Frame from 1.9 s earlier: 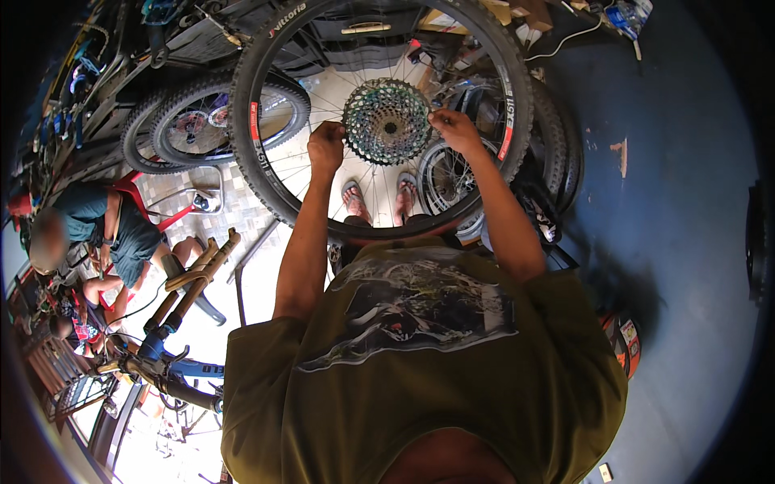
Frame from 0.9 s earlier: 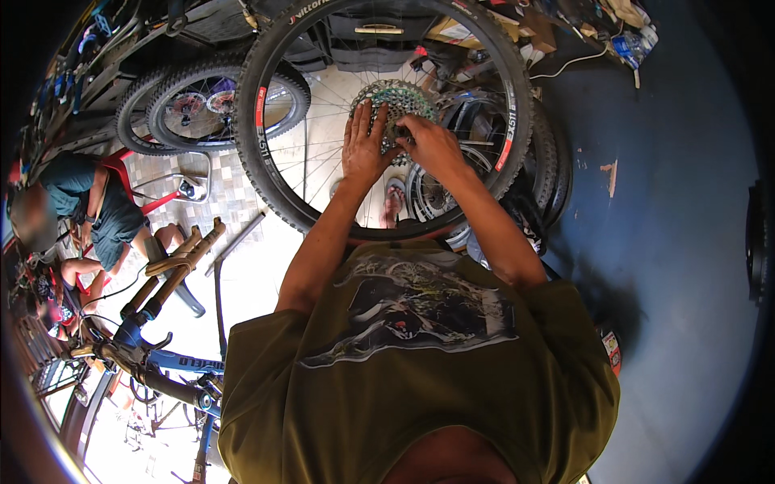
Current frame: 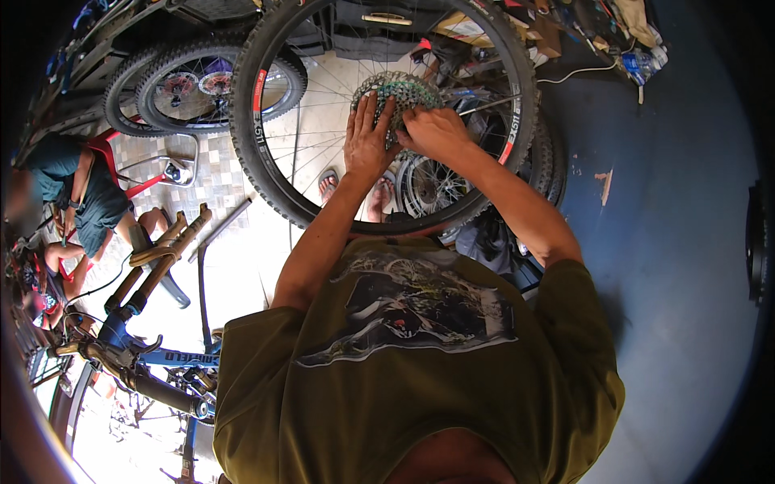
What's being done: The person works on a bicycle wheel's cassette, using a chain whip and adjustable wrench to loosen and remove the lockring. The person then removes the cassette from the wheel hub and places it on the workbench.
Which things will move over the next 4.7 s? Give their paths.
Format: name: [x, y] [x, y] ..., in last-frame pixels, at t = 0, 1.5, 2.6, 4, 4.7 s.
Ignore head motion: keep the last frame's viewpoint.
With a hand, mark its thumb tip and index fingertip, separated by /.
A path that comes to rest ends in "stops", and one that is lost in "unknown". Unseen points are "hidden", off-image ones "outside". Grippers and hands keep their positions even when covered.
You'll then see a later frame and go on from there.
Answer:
small teal hub end cap: hidden [427, 130] [496, 115] hidden hidden
left hand: [399, 143]/[392, 98] [406, 146]/[391, 97] [406, 126]/[385, 96] stops
right hand: [402, 134]/[413, 118] [416, 144]/[421, 123] [509, 79]/[481, 84] outside outside

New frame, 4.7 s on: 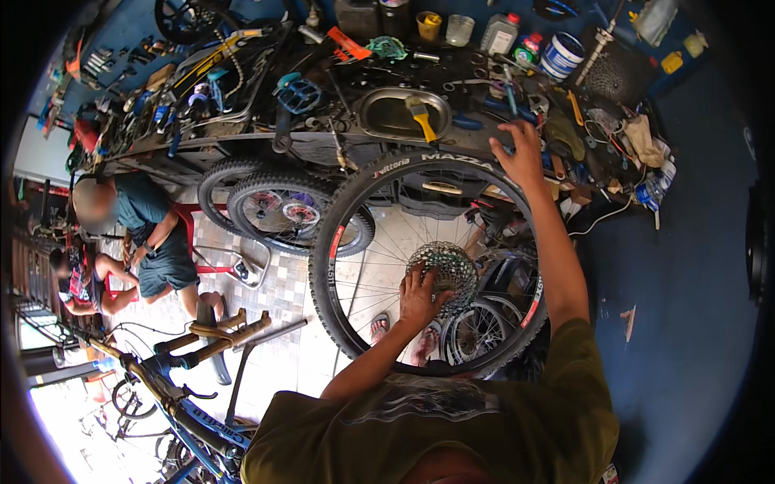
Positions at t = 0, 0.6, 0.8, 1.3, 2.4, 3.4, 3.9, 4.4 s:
chain whip: [282, 128] [282, 128] [282, 128] [282, 110] [282, 77] [223, 108] [241, 99] [213, 111]
left hand: [449, 293]/[435, 266] [428, 281]/[422, 263] [375, 230]/[367, 219] [300, 118]/[275, 109] [270, 111]/[265, 110] [224, 140]/[214, 122] [240, 126]/[231, 102] [226, 133]/[205, 118]
right hand: [493, 140]/[503, 127] [578, 164]/[584, 153] [582, 166]/[587, 156] [539, 227]/[543, 217] [505, 261]/[510, 253] [492, 263]/[497, 255] [492, 265]/[497, 257] [477, 255]/[481, 248]

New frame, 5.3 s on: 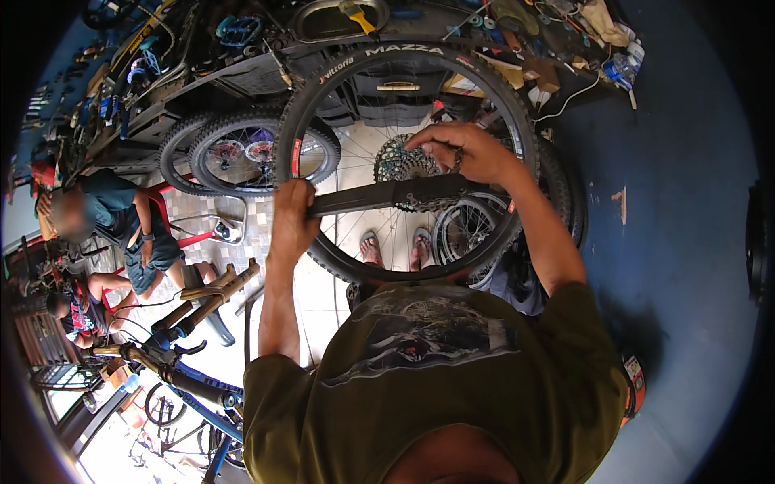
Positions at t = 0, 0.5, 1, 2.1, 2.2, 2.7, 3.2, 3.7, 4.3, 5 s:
chain whip: [369, 196] [357, 196] [349, 191] [352, 166] [355, 161] [348, 156] [356, 151] stops
left hand: [311, 210]/[311, 197] [362, 212]/[344, 206] [352, 209]/[334, 208] [359, 174]/[345, 162] [364, 168]/[349, 156] [357, 165]/[343, 151] [368, 159]/[357, 143] stops
right hand: [427, 149]/[411, 145] [448, 198]/[447, 184] [435, 210]/[436, 205] [441, 187]/[455, 182] [444, 187]/[456, 185] [441, 189]/[452, 188] [440, 176]/[446, 176] [437, 171]/[441, 168] [435, 171]/[439, 166] [430, 171]/[433, 161]

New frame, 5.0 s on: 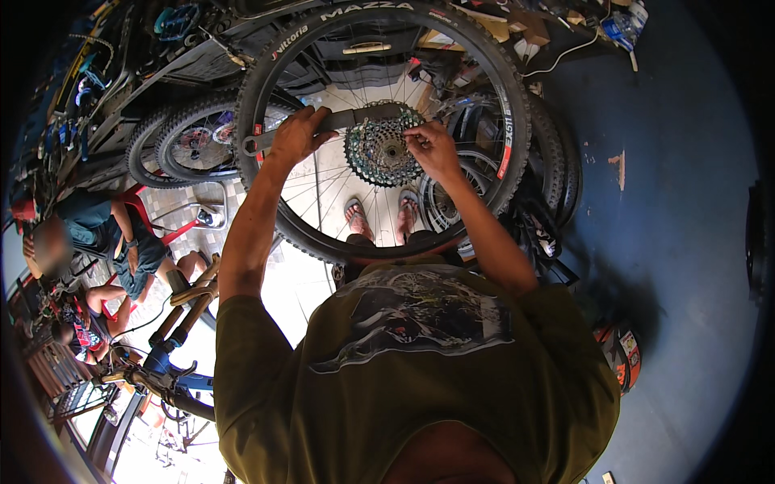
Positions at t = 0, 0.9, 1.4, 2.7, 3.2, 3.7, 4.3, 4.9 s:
chain whip: [327, 122] [329, 117] [333, 110] [342, 96] [337, 103] [336, 112] stops
left hand: [335, 134]/[325, 112] [340, 127]/[334, 105] [341, 122]/[344, 100] [296, 82]/[313, 64] [292, 95]/[308, 72] [310, 108]/[334, 82] [334, 123]/[355, 99] [338, 122]/[359, 99]
right hand: [409, 140]/[411, 128] [417, 140]/[428, 119] [415, 140]/[427, 120] [415, 150]/[428, 128] [418, 145]/[427, 120] [418, 141]/[428, 114] [418, 143]/[427, 117] [412, 150]/[424, 122]

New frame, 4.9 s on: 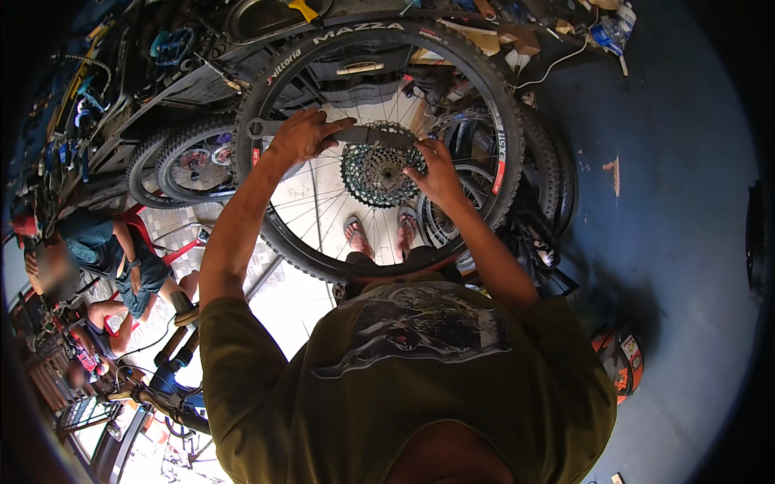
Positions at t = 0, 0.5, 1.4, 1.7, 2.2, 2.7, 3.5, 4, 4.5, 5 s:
chain whip: [335, 132] [336, 128] [333, 137] [335, 139] [337, 136] [334, 137] [334, 137] [330, 154] [328, 160] [336, 162]
adjustable wrench: hidden hidden hidden outside outside [537, 26] [415, 197] [423, 177] [423, 189] [442, 190]
left hand: [333, 145]/[352, 121] [335, 140]/[354, 117] [344, 150]/[352, 120] [347, 149]/[357, 120] [348, 149]/[357, 120] [346, 149]/[356, 120] [347, 149]/[355, 121] [338, 165]/[339, 135] [336, 170]/[333, 140] [354, 182]/[351, 135]
right hand: [407, 170]/[417, 142] [407, 169]/[417, 143] outside outside outside [530, 18]/[521, 13] [398, 191]/[406, 196] [400, 180]/[412, 173] [400, 188]/[414, 180] [425, 195]/[429, 165]

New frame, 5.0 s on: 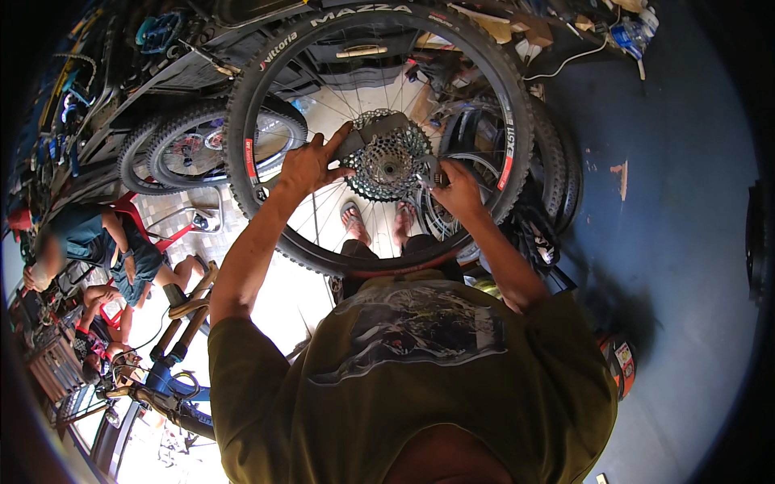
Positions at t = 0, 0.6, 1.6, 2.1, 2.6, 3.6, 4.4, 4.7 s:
chain whip: [334, 152] [337, 157] [341, 136] [345, 123] [342, 135] [333, 178] [330, 166] [338, 169]
adjustable wrench: [446, 184] [442, 171] [422, 204] [437, 188] [449, 185] [437, 166] stops
left hand: [352, 175]/[351, 124] [354, 180]/[353, 129] [352, 159]/[382, 117] [357, 145]/[394, 116] [353, 159]/[379, 117] [338, 200]/[324, 174] [351, 190]/[325, 142] [364, 194]/[329, 139]
right hand: [427, 189]/[432, 158] [428, 176]/[422, 142] [409, 203]/[425, 163] [420, 188]/[428, 176] [428, 182]/[440, 171] [417, 167]/[432, 165] [414, 173]/[432, 172] [416, 167]/[437, 168]

